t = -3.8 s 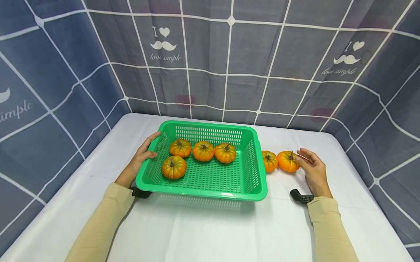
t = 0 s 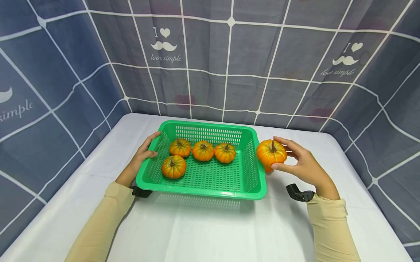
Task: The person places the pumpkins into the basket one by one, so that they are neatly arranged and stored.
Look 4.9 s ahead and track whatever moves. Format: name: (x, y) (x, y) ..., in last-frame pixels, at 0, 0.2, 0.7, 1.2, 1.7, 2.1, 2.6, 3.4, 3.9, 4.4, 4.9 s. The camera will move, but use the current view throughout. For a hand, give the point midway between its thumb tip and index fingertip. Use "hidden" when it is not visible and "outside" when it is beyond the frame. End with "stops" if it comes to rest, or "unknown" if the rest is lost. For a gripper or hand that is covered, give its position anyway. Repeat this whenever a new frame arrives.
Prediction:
small orange pumpkin: (271, 153) (268, 154) (260, 154) (249, 156) (240, 157) (233, 160) (223, 163) (213, 165) (206, 167) (201, 170) (197, 170)
right hand: (273, 153) (270, 155) (261, 155) (250, 157) (241, 157) (233, 160) (221, 164) (212, 166) (204, 167) (201, 169) (197, 170)

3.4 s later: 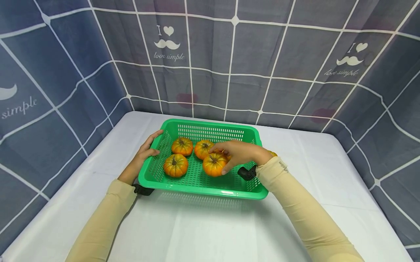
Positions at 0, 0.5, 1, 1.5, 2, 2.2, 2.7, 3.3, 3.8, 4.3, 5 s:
small orange pumpkin: (215, 164) (208, 166) (204, 169) (200, 169) stops
right hand: (214, 165) (206, 166) (202, 168) (199, 169) (198, 169) (199, 168) (201, 163) (206, 156) (215, 147) (231, 140) (251, 136)

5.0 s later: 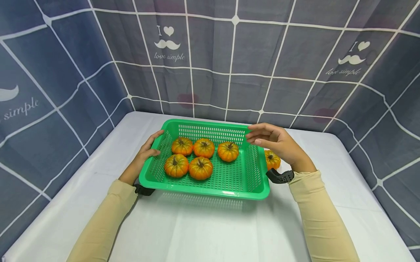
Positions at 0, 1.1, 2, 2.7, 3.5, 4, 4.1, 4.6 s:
small orange pumpkin: (272, 161) (272, 161) (272, 161) (271, 161) (272, 159) (274, 154) (275, 153) (276, 145)
right hand: (251, 136) (277, 141) (277, 154) (275, 160) (274, 159) (279, 154) (280, 152) (281, 145)

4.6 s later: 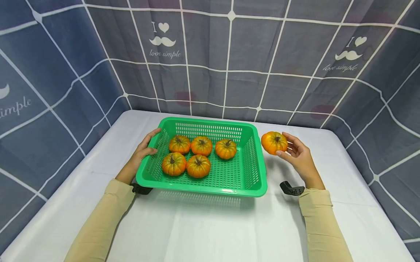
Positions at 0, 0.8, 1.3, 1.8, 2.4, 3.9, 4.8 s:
small orange pumpkin: (274, 143) (265, 143) (254, 148) (245, 152) (237, 155) (228, 168) (225, 168)
right hand: (279, 143) (271, 143) (260, 148) (250, 152) (241, 155) (229, 167) (230, 167)

